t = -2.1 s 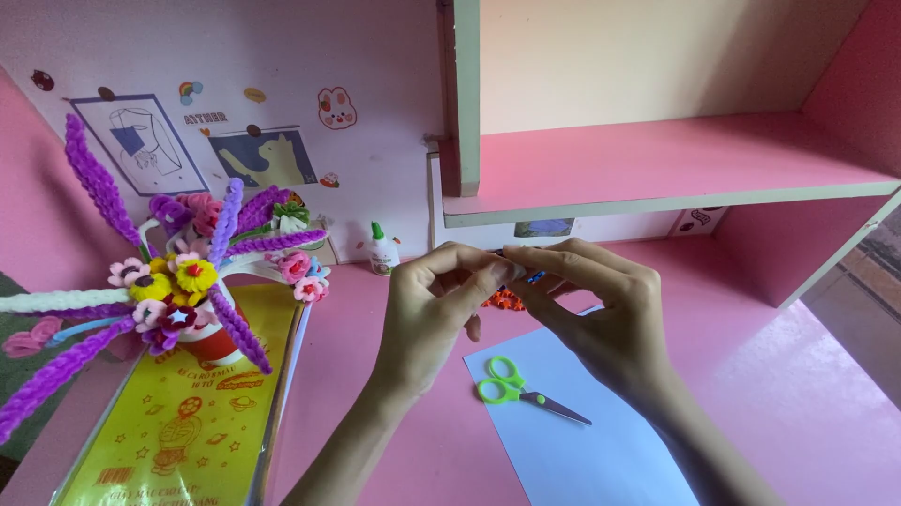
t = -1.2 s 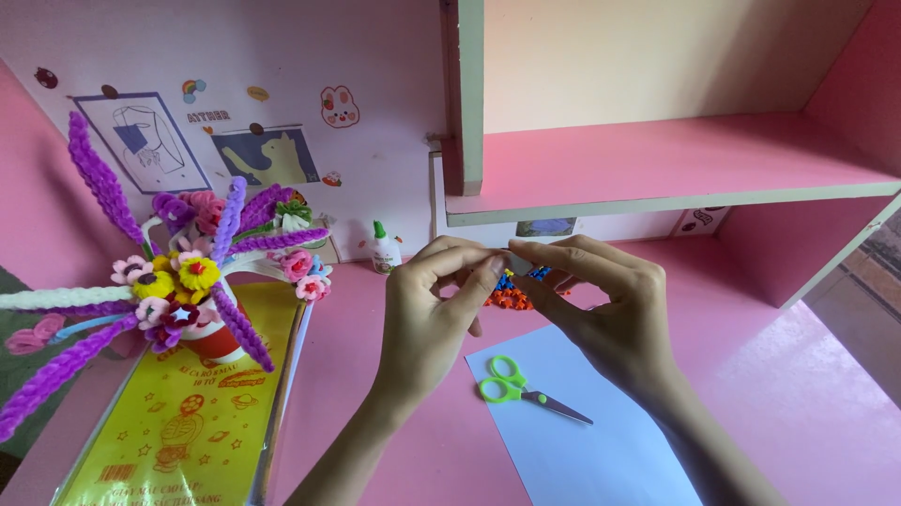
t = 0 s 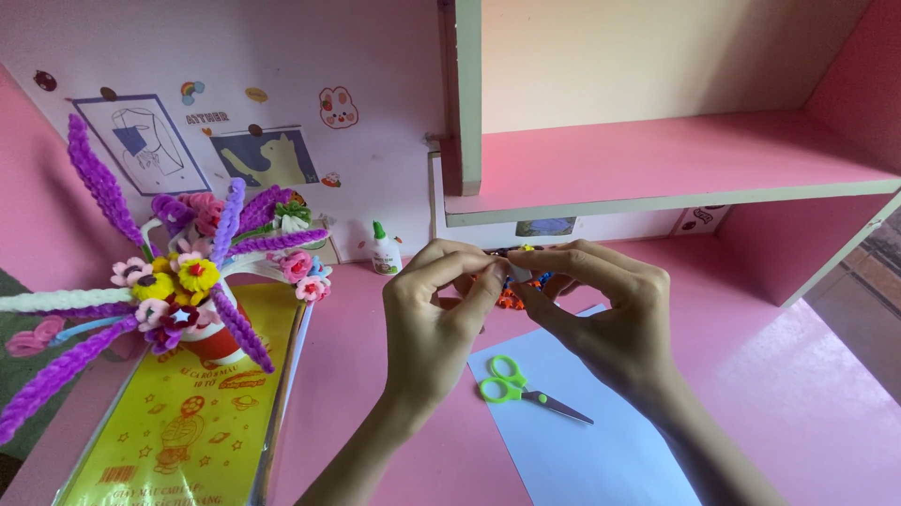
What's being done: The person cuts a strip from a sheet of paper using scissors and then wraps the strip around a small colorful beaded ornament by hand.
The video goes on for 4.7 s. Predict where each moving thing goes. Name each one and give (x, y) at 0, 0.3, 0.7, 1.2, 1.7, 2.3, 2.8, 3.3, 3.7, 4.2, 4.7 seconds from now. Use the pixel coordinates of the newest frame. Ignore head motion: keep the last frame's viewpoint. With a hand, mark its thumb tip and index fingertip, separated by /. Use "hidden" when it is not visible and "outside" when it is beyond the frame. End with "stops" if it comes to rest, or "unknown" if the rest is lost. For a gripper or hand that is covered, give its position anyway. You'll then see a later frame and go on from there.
left hand: (497, 267)/(506, 267) (499, 270)/(508, 268) (497, 273)/(507, 270) (495, 276)/(505, 279) (500, 266)/(512, 262) (507, 268)/(523, 262) (506, 274)/(527, 261) (503, 278)/(516, 272) (507, 280)/(525, 262) (507, 274)/(529, 259) (518, 299)/(526, 287)
right hand: (521, 292)/(511, 262) (523, 291)/(507, 267) (519, 287)/(506, 266) (518, 293)/(503, 268) (518, 291)/(510, 255) (512, 286)/(509, 257) (514, 288)/(509, 260) (514, 282)/(503, 260) (517, 287)/(507, 261) (518, 284)/(506, 265) (537, 268)/(495, 279)

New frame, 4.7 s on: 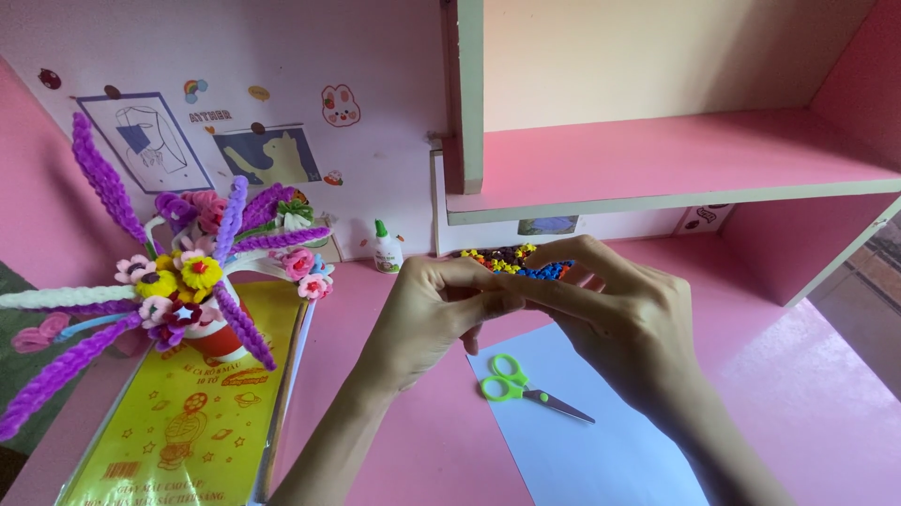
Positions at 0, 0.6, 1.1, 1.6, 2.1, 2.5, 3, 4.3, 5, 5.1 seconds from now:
small white folded paper star: hidden (535, 265) (529, 274) (530, 283) (534, 266) (533, 272) (533, 278) (537, 272) (528, 282) (528, 283)
left hand: (520, 299)/(528, 286) (524, 285)/(524, 250) (514, 270)/(518, 274) (506, 272)/(517, 290) (507, 272)/(512, 276) (515, 269)/(518, 272) (511, 277)/(521, 282) (516, 280)/(524, 277) (502, 280)/(511, 290) (501, 280)/(509, 286)
right hand: (540, 268)/(498, 279) (531, 283)/(534, 250) (523, 295)/(529, 258) (522, 301)/(527, 270) (533, 286)/(533, 260) (530, 293)/(525, 253) (532, 295)/(519, 258) (541, 287)/(541, 269) (533, 296)/(526, 277) (533, 296)/(524, 274)

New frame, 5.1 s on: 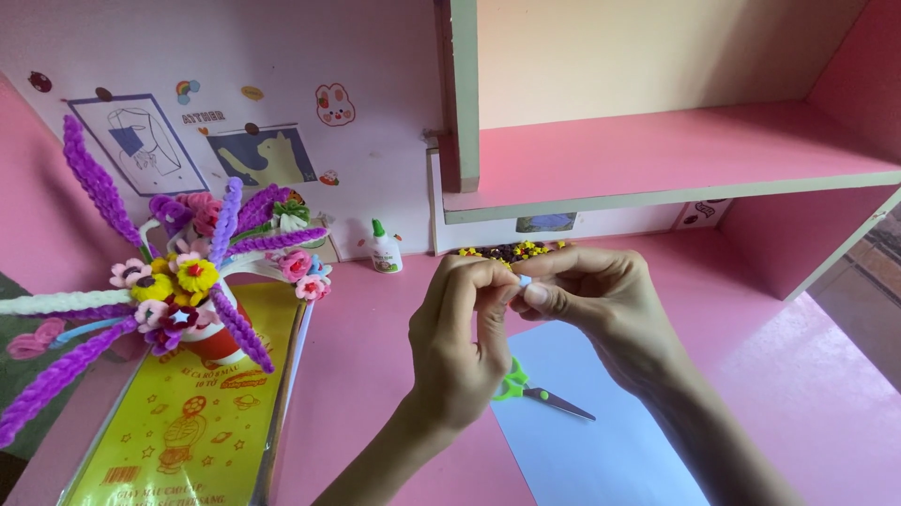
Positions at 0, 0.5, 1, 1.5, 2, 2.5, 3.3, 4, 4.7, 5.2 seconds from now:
green-handled scissors: (528, 391) (528, 391) (528, 391) (528, 391) (531, 393) (539, 399) (461, 281) (497, 296) stops
white sheet of paper: (584, 423) (584, 423) (584, 423) (584, 423) (609, 419) (618, 409) (757, 302) (739, 306) stops
small white folded paper star: (525, 281) (534, 276) (555, 301) (555, 301) (555, 301) (555, 301) hidden hidden hidden hidden
left hand: (496, 280)/(504, 286) (517, 275)/(524, 279) (514, 279)/(508, 268) (536, 324)/(524, 303) (496, 379)/(503, 376) (489, 383)/(497, 382) (463, 305)/(456, 316) (480, 330)/(446, 346) (487, 323)/(444, 342) (480, 323)/(440, 343)
right hand: (529, 295)/(519, 273) (538, 285)/(529, 271) (558, 265)/(557, 249) (563, 303)/(564, 289) (597, 342)/(614, 308) (617, 337)/(610, 317) (783, 182)/(784, 175) (779, 180)/(776, 169) stops

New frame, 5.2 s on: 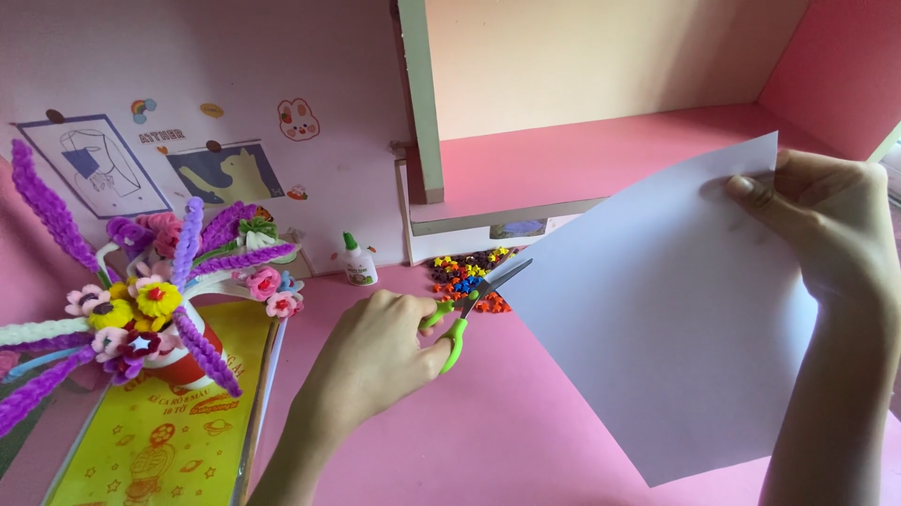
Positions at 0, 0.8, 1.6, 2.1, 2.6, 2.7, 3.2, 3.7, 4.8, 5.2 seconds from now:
white sheet of paper: (676, 309) (670, 305) (653, 308) (644, 309) (620, 324) (620, 324) (626, 325) (611, 336) (598, 337) (580, 343)
left hand: (454, 332)/(415, 354) (450, 327)/(418, 357) (458, 326)/(435, 341) (453, 324)/(425, 349) (462, 334)/(433, 343) (457, 333)/(432, 343) (458, 321)/(427, 346) (467, 329)/(432, 346) (465, 337)/(441, 343) (459, 326)/(426, 340)
right hand: (727, 182)/(723, 174) (728, 177)/(720, 176) (697, 187)/(694, 195) (689, 185)/(694, 202) (644, 203)/(648, 221) (647, 203)/(648, 218) (652, 201)/(653, 215) (612, 221)/(632, 244) (596, 229)/(609, 249) (574, 245)/(578, 260)

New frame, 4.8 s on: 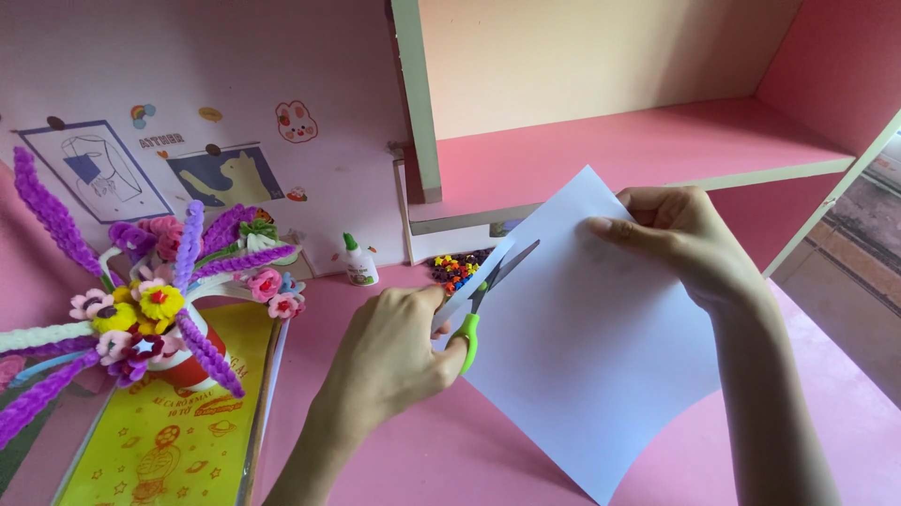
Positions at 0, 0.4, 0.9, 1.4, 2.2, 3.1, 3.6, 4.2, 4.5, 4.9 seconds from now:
green-handled scissors: (477, 298) (470, 295) (470, 296) (475, 294) (477, 294) (470, 369) (491, 357) (510, 400) (500, 401) (500, 401)
white sheet of paper: (591, 332) (573, 338) (575, 340) (555, 359) (562, 357) (529, 433) (519, 438) stops
narrow white paper strip: hidden hidden hidden hidden (487, 272) (475, 343) (494, 321) (483, 312) (518, 287) (500, 275)
left hand: (462, 334)/(439, 341) (456, 324)/(423, 338) (447, 316)/(432, 346) (453, 333)/(437, 345) (456, 318)/(435, 347) (455, 376)/(444, 389) (473, 370)/(466, 373) (489, 411)/(492, 367) (479, 280)/(497, 294) (486, 287)/(491, 299)
right hand: (591, 225)/(605, 244) (569, 240)/(573, 256) (572, 240)/(577, 249) (545, 266)/(549, 274) (547, 271)/(548, 278) (514, 337)/(523, 325) (492, 316)/(492, 313) (530, 258)/(549, 264) (531, 246)/(527, 264) (511, 253)/(511, 255)

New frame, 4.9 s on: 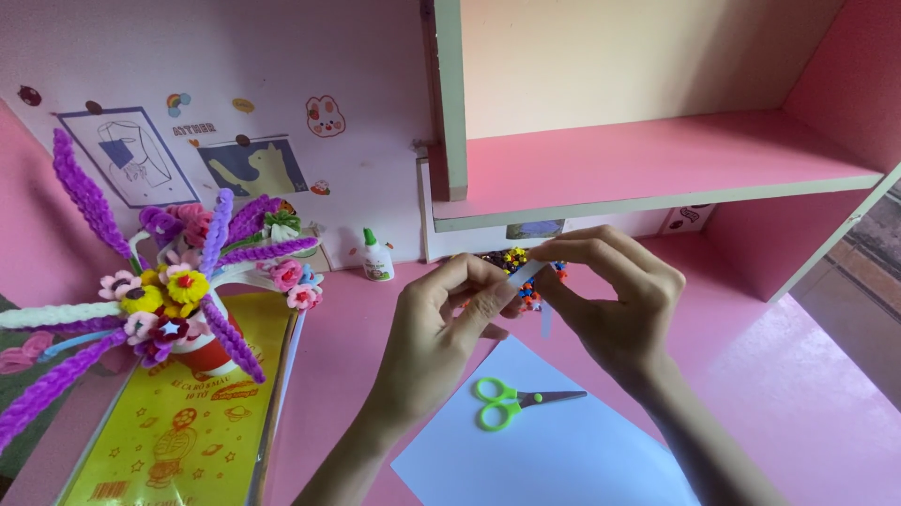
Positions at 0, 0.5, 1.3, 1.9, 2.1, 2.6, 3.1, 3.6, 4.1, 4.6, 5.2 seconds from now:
narrow white paper strip: (524, 275) (516, 278) (502, 277) (505, 281) (503, 265) (502, 261) (499, 277) (500, 270) (487, 278) (485, 281) (459, 362)
left hand: (511, 286)/(513, 298) (500, 286)/(504, 299) (494, 277)/(491, 282) (496, 271)/(476, 278) (498, 278)/(490, 257) (490, 274)/(496, 272) (485, 272)/(485, 282) (486, 274)/(478, 285) (483, 274)/(486, 286) (486, 282)/(484, 260) (485, 272)/(485, 267)
right hand: (535, 254)/(536, 256) (531, 271)/(509, 272) (517, 276)/(507, 289) (516, 266)/(503, 294) (516, 265)/(502, 293) (507, 277)/(525, 272) (504, 288)/(510, 297) (518, 274)/(521, 285) (516, 281)/(517, 295) (520, 281)/(530, 299) (511, 273)/(499, 265)

